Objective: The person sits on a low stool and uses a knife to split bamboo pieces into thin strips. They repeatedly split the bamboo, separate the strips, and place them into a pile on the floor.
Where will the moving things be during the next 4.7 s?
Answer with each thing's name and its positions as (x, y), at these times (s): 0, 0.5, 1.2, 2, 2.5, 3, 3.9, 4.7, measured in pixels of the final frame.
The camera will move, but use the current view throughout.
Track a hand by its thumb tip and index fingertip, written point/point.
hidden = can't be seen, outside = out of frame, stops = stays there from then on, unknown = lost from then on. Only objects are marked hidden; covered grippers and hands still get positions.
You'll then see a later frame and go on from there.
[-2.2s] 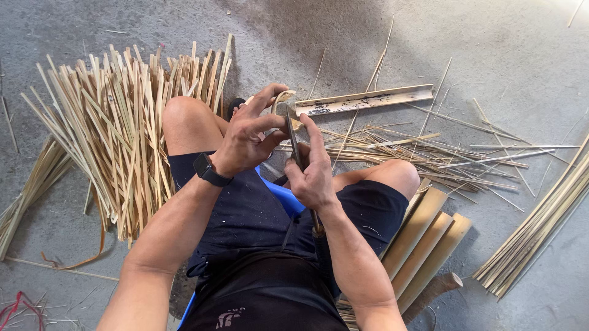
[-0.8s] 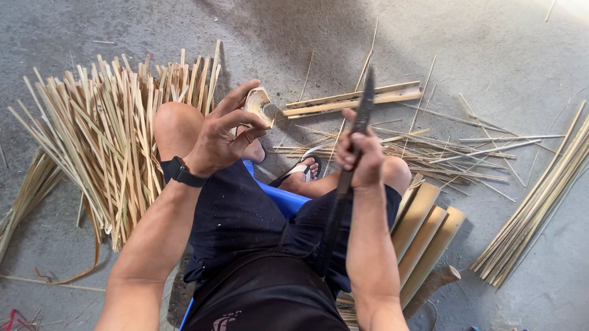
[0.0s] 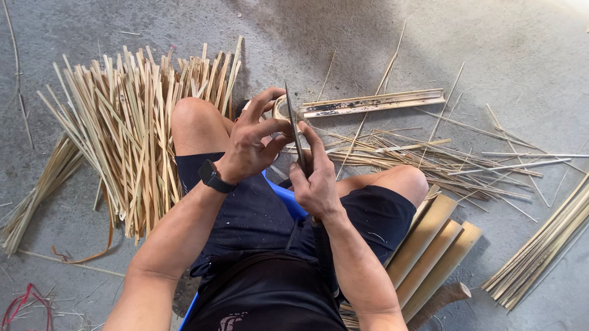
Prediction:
bamboo section split into strips: (286, 112) (286, 117) (289, 110) (291, 117) (289, 108) (296, 118) (293, 116) (299, 125)
right hand: (296, 166)/(307, 122) (301, 174)/(309, 130) (303, 154)/(315, 120) (300, 165)/(316, 119) (300, 154)/(318, 112) (302, 166)/(326, 119) (308, 155)/(330, 119) (302, 165)/(331, 119)

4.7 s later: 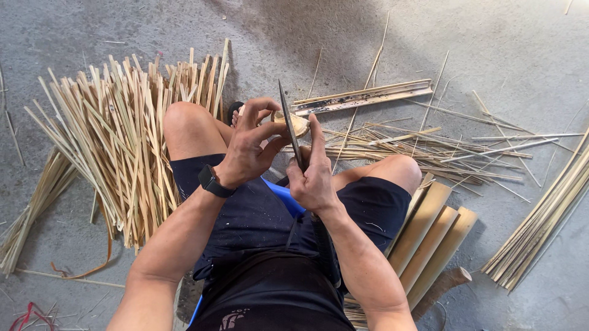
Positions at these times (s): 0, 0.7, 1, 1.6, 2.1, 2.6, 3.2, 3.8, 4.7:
long knife with black handle: (303, 175) (309, 171) (312, 180) (301, 177) (307, 177) (310, 183) (383, 158) (401, 132) (336, 189)
bamboo section split into strips: (290, 122) (298, 121) (300, 129) (294, 125) (294, 125) (300, 123) (283, 125) (284, 131) (296, 136)
wide pale bamboo slat: hidden hidden hidden hidden hidden hidden (354, 106) (341, 137) (341, 137)
left hand: (290, 139)/(290, 129) (290, 137)/(290, 131) (291, 140)/(289, 132) (288, 144)/(289, 132) (291, 154)/(289, 142) (292, 141)/(291, 134) (289, 138)/(291, 130) (284, 144)/(287, 137) (294, 140)/(296, 132)
right hand: (295, 162)/(321, 116) (302, 155)/(323, 113) (301, 149)/(313, 122) (294, 164)/(322, 117) (300, 170)/(322, 120) (297, 148)/(307, 120) (399, 107)/(437, 86) (414, 80)/(422, 61) (322, 162)/(323, 136)

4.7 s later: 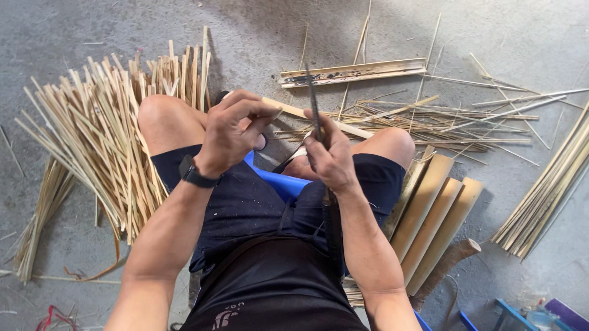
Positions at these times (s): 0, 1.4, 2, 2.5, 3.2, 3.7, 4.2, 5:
long knife with black handle: (325, 165) (290, 168) (300, 163) (305, 162) (297, 160) (305, 165) (350, 148) (288, 158)
bamboo section split into strips: (274, 113) (270, 128) (274, 113) (279, 116) (279, 115) (274, 115) (265, 109) (270, 114)
narrow greenish bamboo strip: hidden hidden hidden hidden hidden hidden (345, 73) (331, 69)
left hand: (273, 118)/(274, 108) (274, 139)/(275, 129) (272, 131)/(273, 124) (278, 123)/(273, 111) (277, 126)/(281, 116) (271, 121)/(271, 114) (269, 116)/(266, 107) (272, 124)/(273, 110)
right hand: (307, 139)/(306, 112) (280, 157)/(282, 114) (290, 146)/(288, 107) (295, 143)/(299, 100) (285, 147)/(294, 99) (289, 134)/(300, 110) (346, 102)/(358, 74) (280, 147)/(282, 103)

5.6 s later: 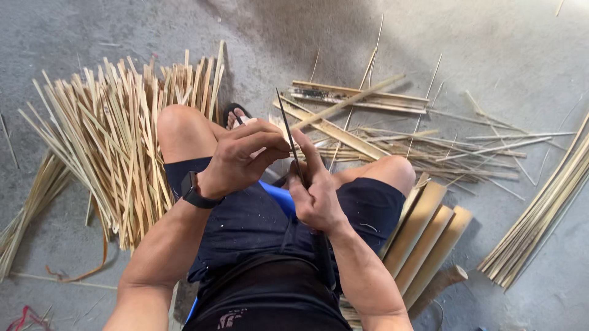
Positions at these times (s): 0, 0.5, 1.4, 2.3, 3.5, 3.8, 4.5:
left hand: (280, 156)/(279, 146) (285, 142)/(285, 137) (283, 162)/(284, 153) (278, 133)/(278, 124) (286, 144)/(287, 135) (284, 140)/(283, 133) (281, 141)/(281, 135)
right hand: (297, 176)/(301, 137) (292, 161)/(300, 127) (296, 181)/(304, 137) (290, 155)/(302, 120) (292, 164)/(305, 122) (294, 149)/(301, 135) (290, 168)/(307, 122)

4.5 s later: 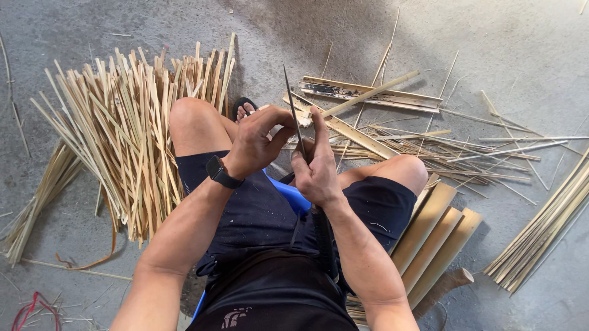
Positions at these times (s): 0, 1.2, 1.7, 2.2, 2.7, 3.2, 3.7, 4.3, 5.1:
long knife with black handle: (308, 170) (310, 168) (309, 169) (290, 188) (292, 251) stops
bamboo section split into strips: (300, 120) (298, 121) (289, 106) (276, 80) (288, 102) (309, 103) (291, 103) (307, 104) (330, 113)
left hand: (292, 128)/(292, 121) (298, 134)/(293, 118) (278, 119)/(277, 97) (268, 71)/(268, 58) (282, 98)/(291, 89) (309, 106)/(302, 98) (289, 96)/(282, 90) (305, 93)/(304, 92) (273, 80)/(269, 74)
right hand: (299, 156)/(319, 108) (300, 154)/(316, 109) (298, 133)/(301, 114) (287, 202)/(297, 160) (278, 193)/(290, 171) (318, 109)/(320, 103) (374, 96)/(376, 103) (323, 93)/(323, 94) (372, 82)/(372, 85)

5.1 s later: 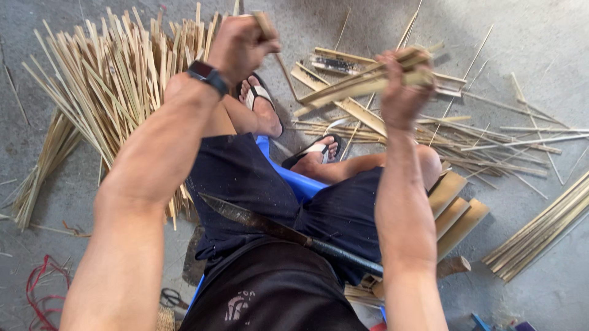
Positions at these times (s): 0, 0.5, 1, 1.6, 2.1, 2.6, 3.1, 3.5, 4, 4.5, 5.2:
bamboo section split into strips: (341, 87) (343, 84) (350, 95) (341, 84) (301, 77) (350, 117) (186, 37) (150, 128) (138, 106) (149, 122) (149, 122)
narrow greenish bamboo strip: (370, 78) (370, 78) (370, 78) (370, 78) (370, 78) (370, 78) (370, 78) (341, 77) (349, 81) (350, 72) (483, 176)
left hand: (277, 45)/(273, 38) (318, 68)/(321, 63) (310, 55)/(311, 51) (333, 95)/(329, 87) (300, 66)/(302, 62) (332, 124)/(342, 99) (202, 59)/(199, 58) (160, 134)/(130, 128) (154, 119)/(141, 101) outside outside
right hand: (393, 52)/(392, 55) (353, 71)/(354, 70) (351, 84)/(352, 77) (336, 89)/(342, 79) (385, 90)/(394, 92) (325, 98)/(324, 108) (372, 73)/(353, 76) (335, 97)/(336, 113) (340, 104)/(341, 103) (322, 142)/(317, 138) outside

